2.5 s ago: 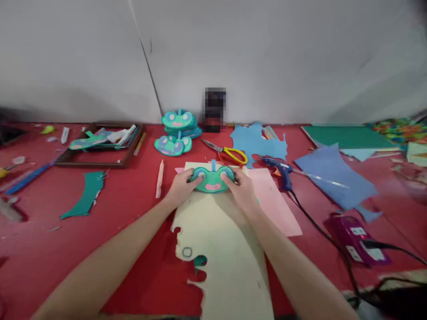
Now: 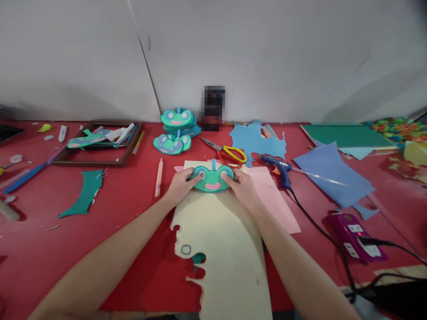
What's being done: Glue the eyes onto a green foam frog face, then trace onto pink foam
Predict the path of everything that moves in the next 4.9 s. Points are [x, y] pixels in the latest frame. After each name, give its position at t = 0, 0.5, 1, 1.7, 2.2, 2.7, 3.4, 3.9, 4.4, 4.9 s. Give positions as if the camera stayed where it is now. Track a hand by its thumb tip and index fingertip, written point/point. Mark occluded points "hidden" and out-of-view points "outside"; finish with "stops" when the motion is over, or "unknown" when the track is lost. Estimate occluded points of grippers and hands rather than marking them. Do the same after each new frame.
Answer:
green foam frog face: [213, 180] [214, 179] [215, 180] [220, 189] stops
blue hot glue gun: [280, 167] [280, 167] [280, 167] [280, 167] [282, 167] [276, 158] [248, 170] [242, 173] stops
small pale foam eye circle: [202, 175] [203, 174] [205, 175] [210, 184] [210, 184] [210, 184] [210, 184] [210, 185] [209, 184] hidden
small pale foam eye circle: [223, 174] [225, 175] [227, 175] [231, 185] stops
left hand: [204, 174]/[193, 182] [202, 173]/[191, 181] [203, 174]/[195, 182] [201, 177]/[202, 175] [201, 177]/[202, 176] [201, 177]/[203, 176] [200, 175]/[201, 170] [209, 186]/[208, 182] [208, 185]/[206, 184] [214, 195]/[212, 192]
right hand: [224, 175]/[225, 178] [226, 175]/[223, 174] [228, 173]/[227, 168] [279, 174]/[276, 172] [282, 178]/[290, 180] [277, 176]/[277, 165] [251, 179]/[248, 182] [246, 180]/[244, 183] stops

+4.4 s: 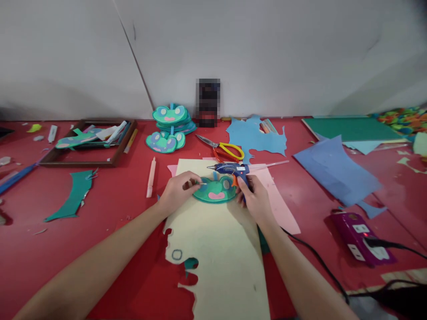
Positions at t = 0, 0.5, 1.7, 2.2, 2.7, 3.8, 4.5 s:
left hand: [202, 185]/[199, 184] [207, 196]/[206, 192] [199, 183]/[199, 185] stops
right hand: [241, 180]/[239, 182] [241, 180]/[239, 183] [233, 190]/[241, 183] [235, 191]/[244, 182] [236, 192]/[244, 184] [239, 192]/[243, 185] [234, 192]/[243, 184]

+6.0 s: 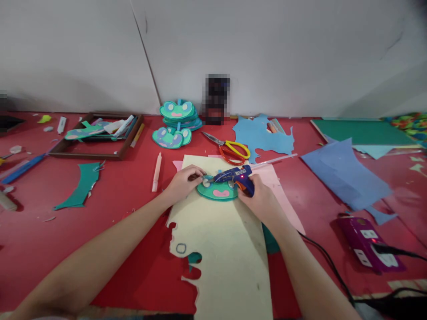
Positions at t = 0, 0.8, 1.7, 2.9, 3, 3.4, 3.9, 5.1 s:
blue hot glue gun: [240, 175] [239, 175] [238, 175] [238, 175] [238, 175] [238, 175] [238, 174] [250, 168]
small pale foam eye circle: [207, 184] [206, 183] [206, 184] [205, 181] [204, 181] [204, 180] [203, 179] [199, 171]
left hand: [203, 178]/[202, 180] [202, 178]/[202, 180] [202, 178]/[202, 180] [202, 176]/[202, 179] [202, 176]/[202, 179] [202, 176]/[202, 179] [201, 175]/[201, 176] [199, 170]/[197, 172]
right hand: [240, 190]/[248, 183] [242, 189]/[247, 183] [242, 190]/[247, 183] [242, 189]/[246, 183] [242, 189]/[247, 183] [241, 189]/[246, 183] [241, 190]/[247, 183] [244, 181]/[256, 176]

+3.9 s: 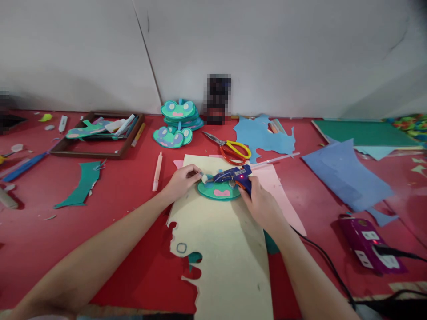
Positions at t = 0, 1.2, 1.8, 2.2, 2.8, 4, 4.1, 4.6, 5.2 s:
blue hot glue gun: [239, 174] [251, 168] stops
small pale foam eye circle: [204, 179] [200, 171] hidden hidden hidden [210, 181] stops
left hand: [202, 174]/[201, 176] [199, 170]/[198, 171] [204, 184]/[209, 179] [204, 186]/[210, 181] [205, 187]/[211, 182] [205, 178]/[210, 175] [205, 177]/[209, 175] [203, 191]/[212, 185] [207, 193]/[212, 186]
right hand: [242, 190]/[248, 183] [245, 181]/[257, 176] stops

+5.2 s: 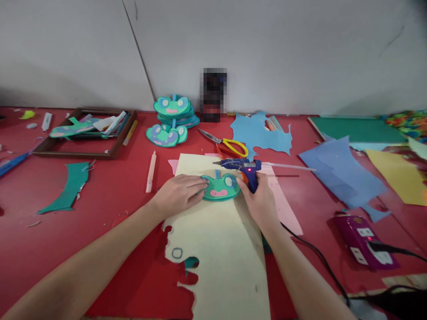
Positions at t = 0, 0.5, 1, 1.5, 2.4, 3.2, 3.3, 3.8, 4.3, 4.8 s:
left hand: [203, 194]/[208, 187] [204, 192]/[210, 186] [208, 198]/[211, 185] [210, 210]/[211, 184] [211, 214]/[211, 183] [207, 203]/[211, 183] [207, 200]/[213, 184] [203, 180]/[199, 173] [206, 184]/[203, 173] [209, 184]/[205, 179]

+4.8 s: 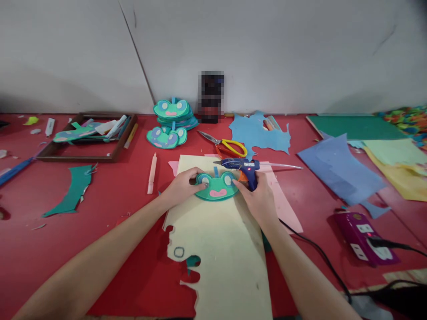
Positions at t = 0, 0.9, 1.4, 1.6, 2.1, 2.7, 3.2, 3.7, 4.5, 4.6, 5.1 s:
small pale foam eye circle: [228, 180] [226, 183] [228, 184] [230, 183] [229, 183] [229, 183] [229, 183] [229, 183] [223, 174] [220, 173] [218, 178]
left hand: [208, 184]/[205, 179] [208, 181]/[206, 182] [209, 180]/[208, 181] [213, 181]/[206, 184] [208, 179]/[209, 180] [224, 195]/[228, 185] [229, 193]/[225, 186] [228, 195]/[227, 185] [218, 174]/[217, 173] [214, 171]/[213, 168] [212, 177]/[211, 178]

